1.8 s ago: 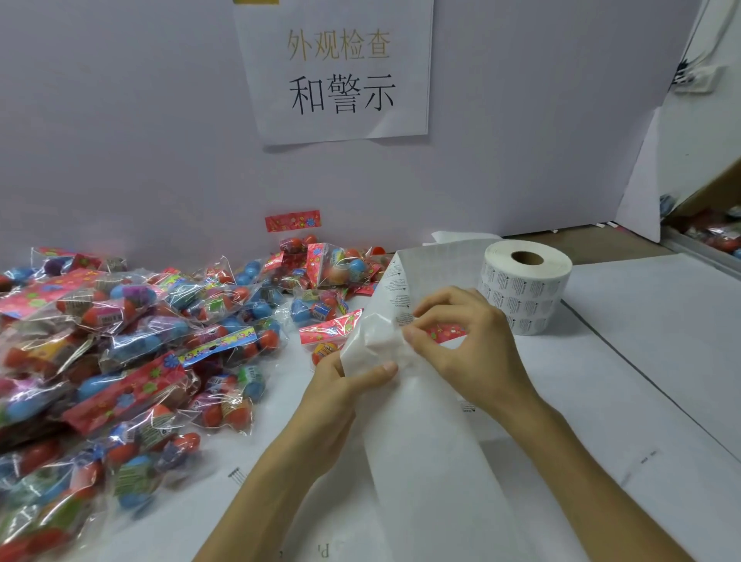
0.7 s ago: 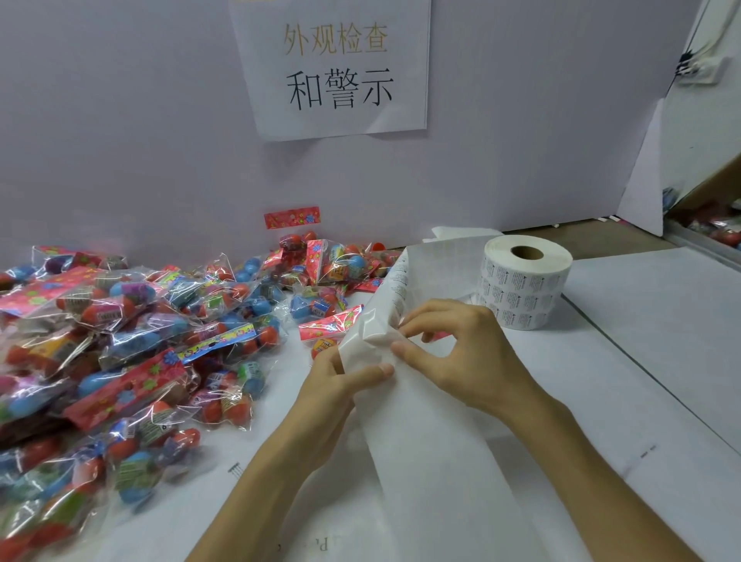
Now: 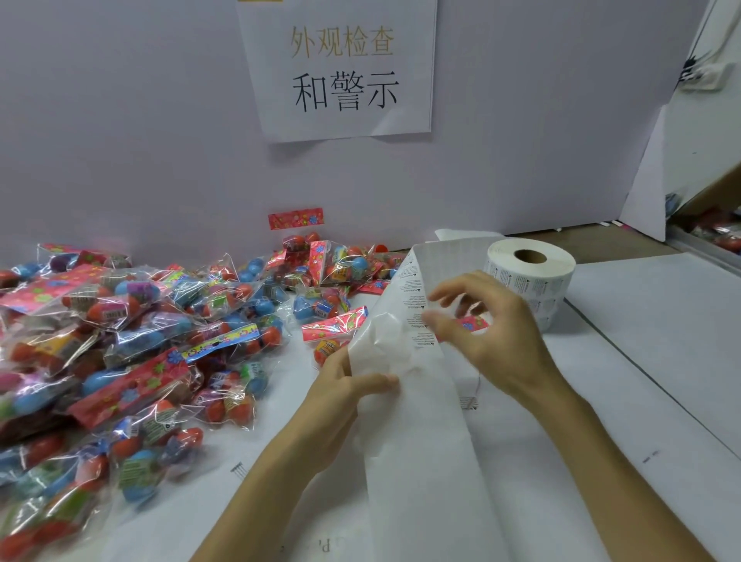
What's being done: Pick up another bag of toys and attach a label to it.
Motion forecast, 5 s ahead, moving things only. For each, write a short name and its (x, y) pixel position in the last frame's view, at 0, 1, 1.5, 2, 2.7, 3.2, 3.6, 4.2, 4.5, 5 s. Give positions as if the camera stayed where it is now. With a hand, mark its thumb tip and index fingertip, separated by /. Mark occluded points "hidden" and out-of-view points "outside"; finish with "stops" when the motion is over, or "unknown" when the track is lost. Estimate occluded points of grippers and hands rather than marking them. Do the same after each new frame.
white label backing strip: (408, 365) (432, 372) (485, 385) stops
small white printed label: (428, 309) (431, 312) (407, 341) (406, 344) (392, 308) (389, 307) (388, 304) (403, 307) (379, 327) (386, 314)
left hand: (398, 386)/(400, 345) (411, 351)/(381, 396) (377, 316)/(426, 355) (372, 321)/(410, 322) (353, 323)/(377, 295) (356, 329)/(384, 295) (359, 331)/(380, 296) (334, 321)/(348, 297) (344, 349)/(323, 329) (341, 351)/(289, 317)
right hand: (420, 315)/(428, 300) (432, 295)/(441, 270) (406, 319)/(407, 282) (405, 327)/(405, 281) (408, 316)/(397, 309) (400, 324)/(378, 317) (407, 316)/(381, 314) (418, 307)/(405, 316) (393, 340)/(379, 327) (376, 351)/(380, 312)

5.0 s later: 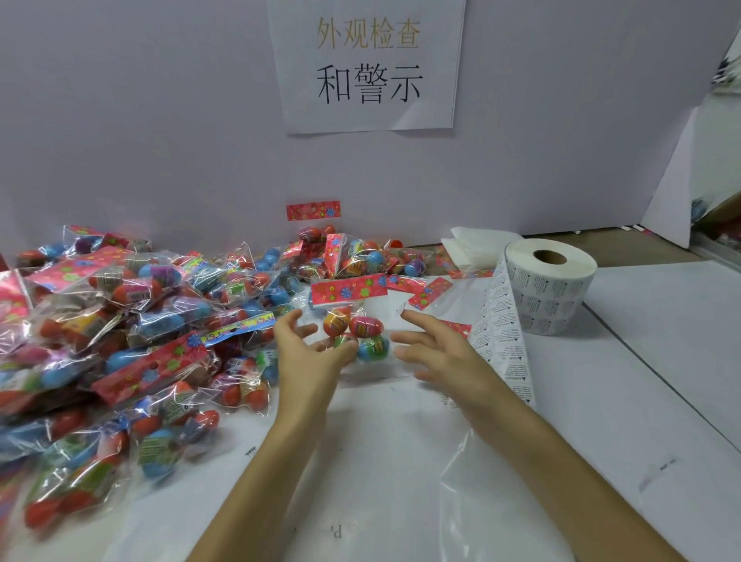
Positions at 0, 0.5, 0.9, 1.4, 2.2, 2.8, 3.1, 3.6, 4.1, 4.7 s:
bag of orange, pink, green and blue toy eggs: (353, 321) (347, 311) (333, 305) (331, 306) (330, 307) (327, 313) (328, 308) (361, 301) stops
small white printed label: (403, 308) (397, 290) (379, 317) (372, 320) (366, 323) (363, 317) (370, 319) (395, 333) (396, 332) (394, 323)
left hand: (356, 343)/(305, 308) (363, 340)/(350, 315) (359, 330)/(349, 314) (356, 321)/(351, 312) (361, 319)/(347, 310) (357, 320)/(349, 313) (365, 322)/(348, 309) (400, 328)/(377, 303) (399, 329)/(379, 304) (380, 319)/(374, 303)
right hand: (392, 344)/(396, 306) (403, 336)/(397, 293) (405, 343)/(384, 322) (393, 347)/(373, 324) (391, 359)/(369, 322) (391, 362)/(375, 297) (386, 343)/(404, 293) (400, 320)/(400, 321) (401, 318)/(403, 322) (408, 316)/(394, 318)

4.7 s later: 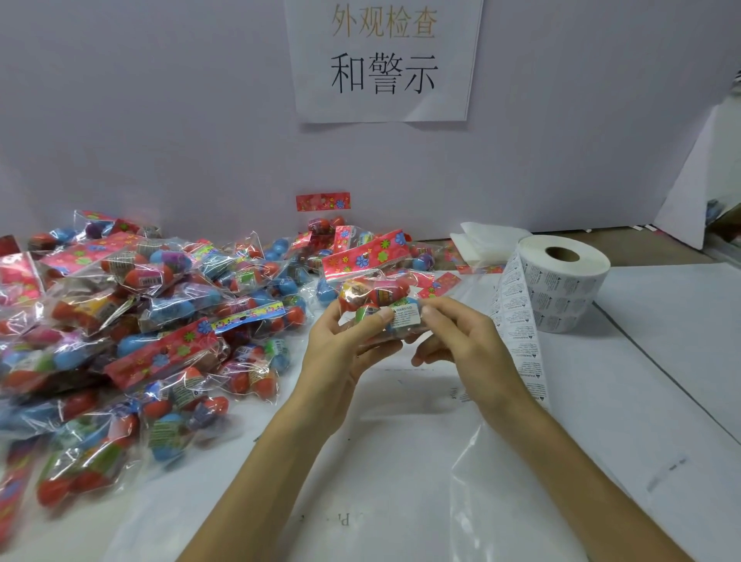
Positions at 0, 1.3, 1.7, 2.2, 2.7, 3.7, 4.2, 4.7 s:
bag of orange, pink, green and blue toy eggs: (376, 292) (384, 293) (386, 296) (387, 291) (397, 294) (420, 346) (565, 228) hidden
small white printed label: (405, 315) (406, 327) (408, 324) (410, 319) (419, 331) (424, 393) hidden hidden
left hand: (392, 311)/(384, 295) (403, 322)/(386, 295) (410, 322)/(390, 298) (413, 323)/(389, 294) (408, 346)/(394, 301) (394, 318)/(413, 339) unknown
right hand: (419, 309)/(405, 310) (412, 311)/(413, 319) (405, 318)/(414, 321) (422, 305)/(414, 316) (445, 294)/(423, 313) (439, 308)/(437, 301) (601, 219)/(600, 218) (669, 299)/(648, 286)

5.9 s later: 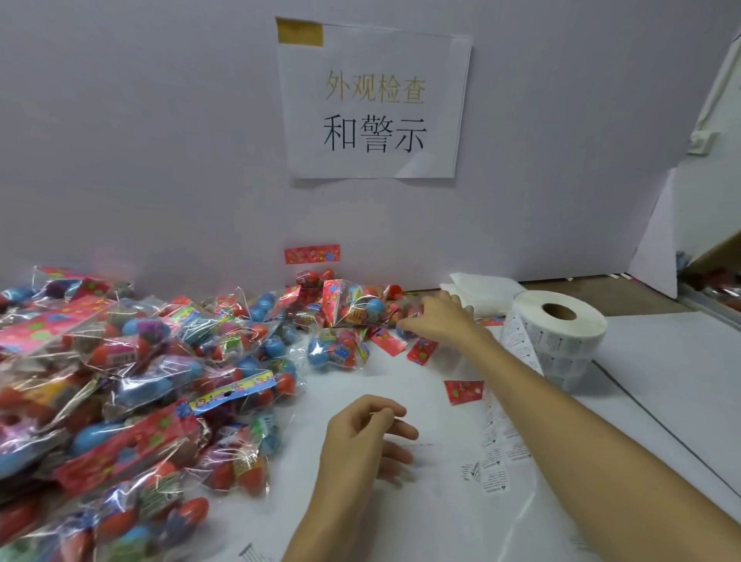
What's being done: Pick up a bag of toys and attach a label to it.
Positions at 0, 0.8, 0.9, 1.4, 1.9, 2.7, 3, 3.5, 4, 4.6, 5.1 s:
bag of purple, orange and red toy eggs: (415, 315) (358, 376) (353, 379) (364, 394) (381, 388) (388, 401) (393, 410) (391, 412) (461, 406) (393, 409) (418, 392)
left hand: (382, 414)/(405, 417) (368, 379)/(371, 373) (361, 381)/(366, 374) (377, 395)/(369, 381) (379, 398)/(362, 372) (378, 433)/(362, 372) (398, 434)/(390, 398) (371, 386)/(378, 401) (395, 388)/(420, 384) (377, 392)/(386, 393) (419, 407)/(397, 375)
right hand: (398, 323)/(421, 308) (370, 414)/(384, 351) (368, 394)/(380, 363) (396, 383)/(390, 390) (403, 394)/(427, 399) (399, 374)/(394, 380) (397, 380)/(399, 382) (394, 380)/(394, 389) (430, 372)/(408, 382) (395, 377)/(399, 391) (405, 359)/(412, 362)

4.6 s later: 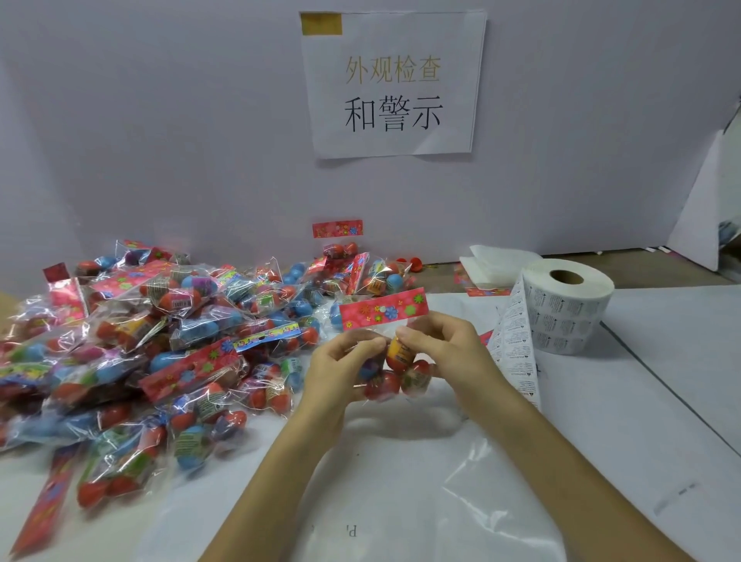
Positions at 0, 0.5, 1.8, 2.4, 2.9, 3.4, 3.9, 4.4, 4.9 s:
white label backing strip: (515, 380) (515, 380) (515, 380) (478, 384) (431, 370) (414, 360) (407, 365) stops
bag of purple, orange and red toy eggs: (390, 348) (408, 330) (381, 342) (380, 356) (358, 355) stops
small white printed label: hidden hidden hidden hidden hidden (435, 333) (423, 330) (419, 332) (439, 315)
left hand: (382, 339)/(389, 340) (414, 349)/(398, 324) (379, 338)/(377, 339) (366, 345)/(372, 326) (405, 349)/(399, 329) (411, 364)/(393, 312) (402, 361)/(392, 313) (404, 362)/(396, 314) (408, 370)/(401, 310)
right hand: (397, 327)/(401, 339) (402, 307)/(410, 312) (434, 308)/(441, 295) (466, 323)/(499, 276) (451, 308)/(443, 307) (447, 305)/(462, 279) (406, 342)/(417, 325) (409, 336)/(420, 340) (434, 321)/(442, 328)

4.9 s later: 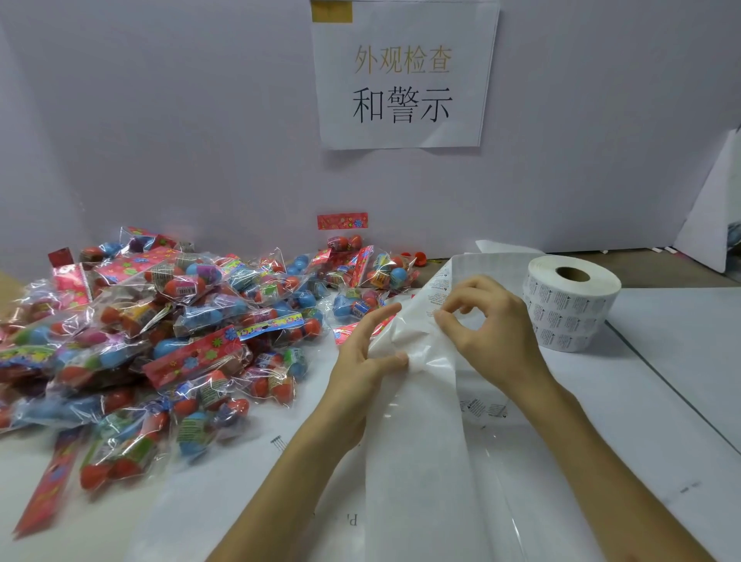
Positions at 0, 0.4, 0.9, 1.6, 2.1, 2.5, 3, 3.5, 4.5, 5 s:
white label backing strip: (415, 362) (447, 376) (487, 417) stops
small white printed label: (443, 308) (472, 291) (427, 312) (419, 327) (387, 293) (413, 303) (414, 333) (409, 282) (399, 316) (408, 316)
left hand: (411, 362)/(406, 303) (436, 361)/(439, 324) (393, 312)/(450, 341) (376, 314)/(428, 343) (349, 292)/(384, 297) (382, 298)/(419, 302) (387, 315)/(412, 328) (382, 310)/(408, 314) (385, 319)/(391, 314) (346, 329)/(333, 298)
right hand: (438, 315)/(446, 321) (479, 282)/(480, 278) (434, 298)/(437, 286) (424, 311)/(423, 291) (425, 296)/(419, 307) (418, 311)/(419, 313) (419, 327)/(422, 332) (418, 328)/(412, 271) (409, 316)/(408, 320) (418, 316)/(415, 317)

